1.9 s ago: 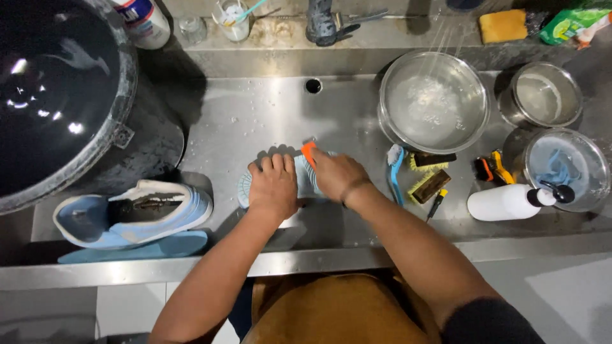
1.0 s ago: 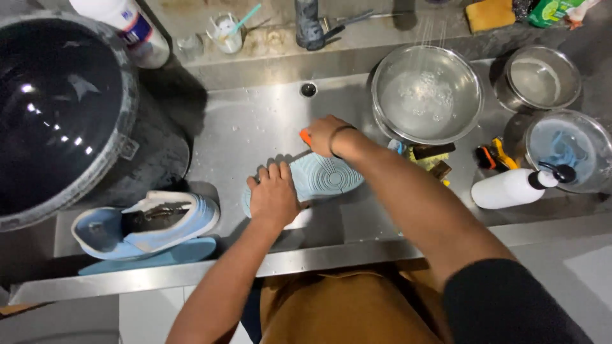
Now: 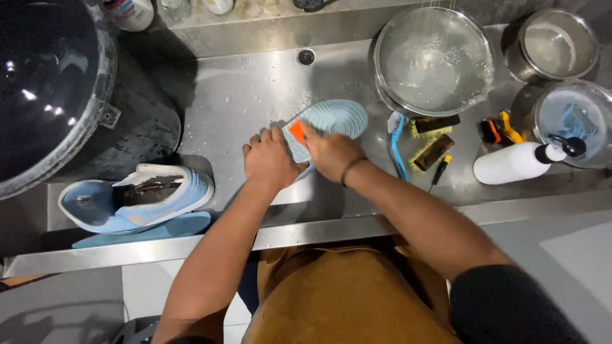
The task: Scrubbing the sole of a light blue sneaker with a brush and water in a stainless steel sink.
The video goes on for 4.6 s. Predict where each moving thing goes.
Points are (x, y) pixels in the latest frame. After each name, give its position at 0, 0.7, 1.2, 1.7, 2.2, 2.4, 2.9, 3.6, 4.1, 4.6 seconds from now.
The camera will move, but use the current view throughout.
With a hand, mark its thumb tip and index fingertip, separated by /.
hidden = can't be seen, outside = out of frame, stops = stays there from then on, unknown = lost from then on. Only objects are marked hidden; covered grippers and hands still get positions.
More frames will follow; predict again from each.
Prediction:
light blue sneaker: (311, 137) (308, 142) (307, 142) (302, 148) (296, 150) (280, 154) (277, 157) (291, 146) (288, 147) (281, 152)
orange scrub brush: (310, 141) (320, 148) (308, 129) (326, 159) (412, 83) (449, 76) (308, 135) (320, 108) (321, 109) (317, 127)
left hand: (306, 168)/(275, 136) (303, 169)/(274, 138) (303, 171)/(277, 143) (297, 176)/(271, 141) (293, 174)/(264, 135) (282, 188)/(248, 143) (279, 194)/(251, 158) (283, 191)/(255, 154) (278, 190)/(252, 154) (277, 193)/(249, 154)
right hand: (311, 147)/(299, 123) (320, 153)/(308, 138) (308, 133)/(297, 113) (325, 159)/(312, 150) (407, 92)/(400, 69) (444, 79)/(430, 77) (301, 126)/(312, 132) (313, 101)/(321, 106) (295, 139)/(300, 134) (298, 137)/(303, 121)

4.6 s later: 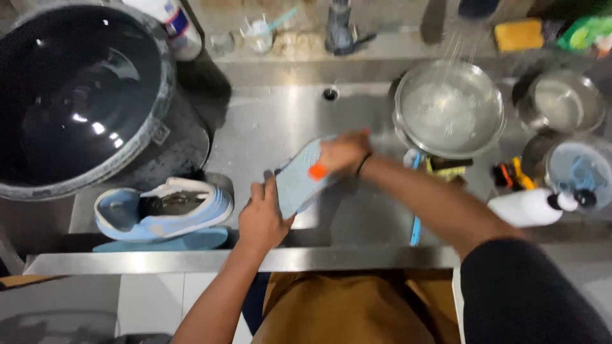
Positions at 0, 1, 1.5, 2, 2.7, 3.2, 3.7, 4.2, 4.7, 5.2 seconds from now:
light blue sneaker: (301, 179) (308, 177) (306, 177) (303, 180) (298, 168) (275, 186) (276, 189) (271, 189) (276, 193) (275, 196)
orange scrub brush: (335, 158) (346, 158) (336, 138) (346, 128) (410, 110) (333, 154) (352, 144) (318, 166) (305, 156) (455, 121)
left hand: (293, 217)/(271, 178) (294, 219)/(276, 180) (293, 220)/(270, 184) (285, 214)/(267, 173) (324, 211)/(273, 180) (263, 215)/(263, 177) (260, 225)/(263, 184) (249, 227)/(258, 188) (262, 232)/(265, 187) (258, 241)/(272, 204)
right hand: (316, 165)/(322, 151) (341, 152)/(349, 158) (327, 128)/(337, 132) (334, 118)/(343, 127) (411, 121)/(417, 111) (310, 156)/(322, 151) (346, 134)/(357, 146) (325, 147)/(325, 154) (302, 148)/(311, 163) (436, 105)/(448, 118)

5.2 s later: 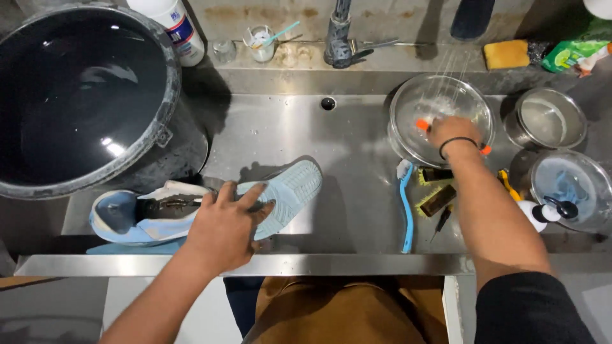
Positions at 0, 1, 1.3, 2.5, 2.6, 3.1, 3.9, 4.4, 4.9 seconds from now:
light blue sneaker: (273, 202) (277, 198) (278, 191) (296, 183) (298, 184) (287, 190) (284, 193) (282, 196) (288, 187)
orange scrub brush: (446, 134) (307, 173) (311, 164) (338, 182) (334, 177) (322, 176) (314, 177) (319, 182) (315, 169)
left hand: (254, 246)/(269, 209) (275, 240)/(274, 205) (274, 237)/(275, 201) (281, 214)/(298, 171) (281, 216)/(299, 178) (275, 224)/(294, 191) (269, 226)/(292, 195) (268, 227)/(289, 195) (282, 227)/(297, 195)
right hand: (428, 118)/(439, 131) (308, 171)/(316, 179) (311, 167)/(318, 174) (342, 187)/(327, 164) (336, 183)/(323, 165) (329, 179)/(312, 164) (319, 187)/(303, 170) (320, 190)/(306, 168) (319, 181)/(307, 163)

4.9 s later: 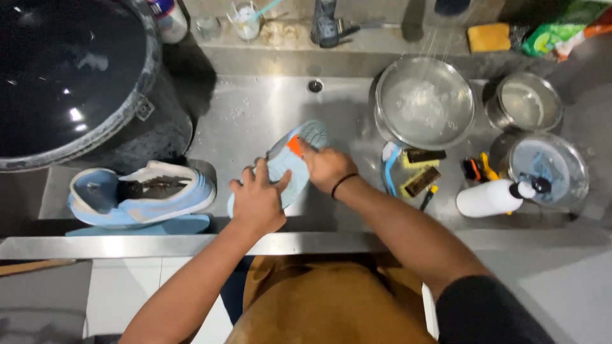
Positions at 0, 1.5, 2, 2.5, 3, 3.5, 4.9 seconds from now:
orange scrub brush: (307, 155) (316, 159) (341, 166) (317, 156) (313, 137) (418, 119) (365, 115)
left hand: (274, 211)/(289, 180) (294, 190)/(279, 160) (293, 191)/(279, 161) (299, 191)/(279, 158) (301, 192)/(280, 156) (290, 191)/(279, 161) (289, 204)/(278, 160)
right hand: (311, 166)/(299, 149) (316, 167)/(309, 146) (340, 174)/(331, 158) (318, 160)/(310, 139) (318, 157)/(308, 134) (409, 131)/(408, 122) (357, 119)/(362, 118)

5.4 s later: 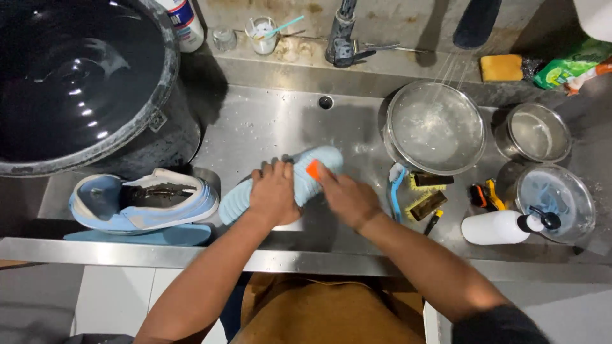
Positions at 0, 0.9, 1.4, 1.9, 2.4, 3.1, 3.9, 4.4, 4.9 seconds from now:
light blue sneaker: (282, 184) (275, 179) (279, 179) (294, 168) (297, 169) (296, 177) (287, 178) (289, 183) (284, 183)
orange scrub brush: (325, 178) (322, 177) (430, 132) (323, 141) (333, 124) (332, 124) (354, 117) (302, 133) (426, 139)
left hand: (299, 206)/(284, 164) (291, 198)/(279, 173) (293, 196)/(277, 167) (300, 167)/(293, 158) (301, 172)/(296, 164) (281, 105)/(294, 104) (273, 111)/(291, 117) (270, 113)/(286, 121) (266, 109)/(290, 117)
right hand: (341, 169)/(338, 152) (327, 178)/(317, 159) (420, 130)/(423, 133) (317, 157)/(326, 131) (331, 138)/(333, 131) (324, 136)/(323, 125) (355, 110)/(358, 115) (300, 121)/(310, 128) (418, 131)/(428, 146)

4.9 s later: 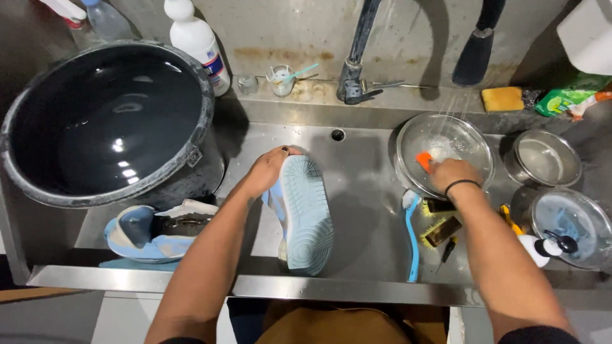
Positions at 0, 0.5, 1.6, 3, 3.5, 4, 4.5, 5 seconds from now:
orange scrub brush: (436, 167) (323, 196) (303, 178) (332, 212) (389, 161) (321, 185) (331, 177) (335, 165)
left hand: (285, 147)/(306, 152) (290, 149)/(295, 161) (282, 152)/(284, 161) (279, 153)/(288, 169) (286, 148)/(303, 159) (276, 153)/(290, 164) (282, 152)/(297, 159) (290, 153)/(306, 163)
right hand: (427, 161)/(438, 174) (316, 196)/(330, 205) (292, 180)/(310, 186) (335, 213)/(347, 214) (393, 159)/(399, 162) (315, 177)/(330, 188) (325, 168)/(338, 184) (323, 164)/(337, 172)

